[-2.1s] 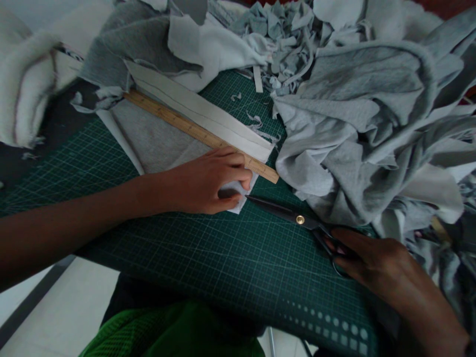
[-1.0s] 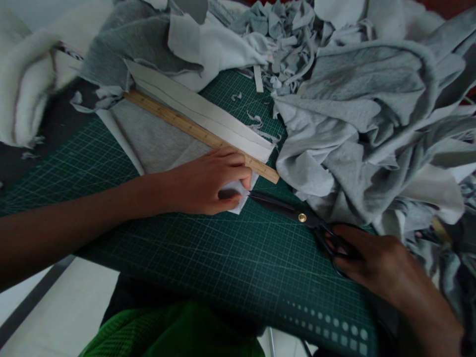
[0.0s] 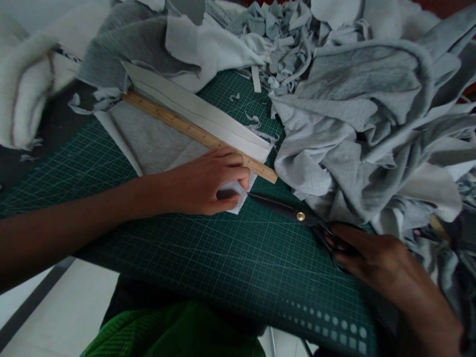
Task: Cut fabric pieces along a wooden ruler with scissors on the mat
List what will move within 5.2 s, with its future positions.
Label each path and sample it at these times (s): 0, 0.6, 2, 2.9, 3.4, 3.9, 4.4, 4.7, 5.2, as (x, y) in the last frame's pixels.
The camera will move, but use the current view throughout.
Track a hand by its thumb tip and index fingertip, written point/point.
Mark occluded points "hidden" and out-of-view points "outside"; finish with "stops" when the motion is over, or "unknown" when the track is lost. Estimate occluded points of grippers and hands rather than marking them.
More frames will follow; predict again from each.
left hand: (238, 195)/(242, 194) (237, 196)/(242, 193) (237, 196)/(246, 191) (237, 198)/(246, 192) (237, 197)/(246, 192) (237, 196)/(248, 189) (239, 196)/(254, 182) stops
right hand: (339, 245)/(322, 235) (343, 250)/(323, 239) (335, 250)/(322, 246) (336, 250)/(319, 244) (340, 246)/(320, 234) (336, 248)/(322, 242) (337, 247)/(323, 238) (338, 247)/(321, 236) (337, 246)/(323, 240)

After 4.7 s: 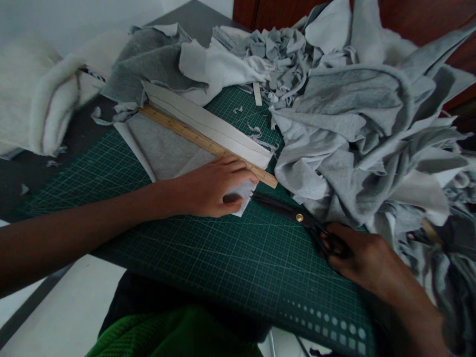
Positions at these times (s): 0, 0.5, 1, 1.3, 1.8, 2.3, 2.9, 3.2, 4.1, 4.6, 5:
left hand: (243, 200)/(257, 186) (242, 200)/(257, 186) (241, 200)/(255, 185) (241, 199)/(255, 186) (241, 199)/(255, 186) (241, 200)/(255, 186) (242, 199)/(256, 186) (242, 200)/(255, 186) (241, 199)/(255, 188) (241, 200)/(245, 196) (240, 200)/(244, 197)

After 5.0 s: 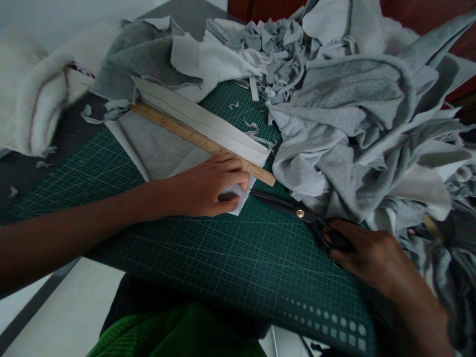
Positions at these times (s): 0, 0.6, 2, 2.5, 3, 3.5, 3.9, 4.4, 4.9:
right hand: (337, 241)/(322, 231) (335, 242)/(321, 231) (335, 242)/(320, 230) (335, 243)/(320, 233) (332, 243)/(321, 239) (332, 242)/(322, 241) (332, 243)/(317, 234) (333, 244)/(317, 231) (336, 247)/(321, 238)

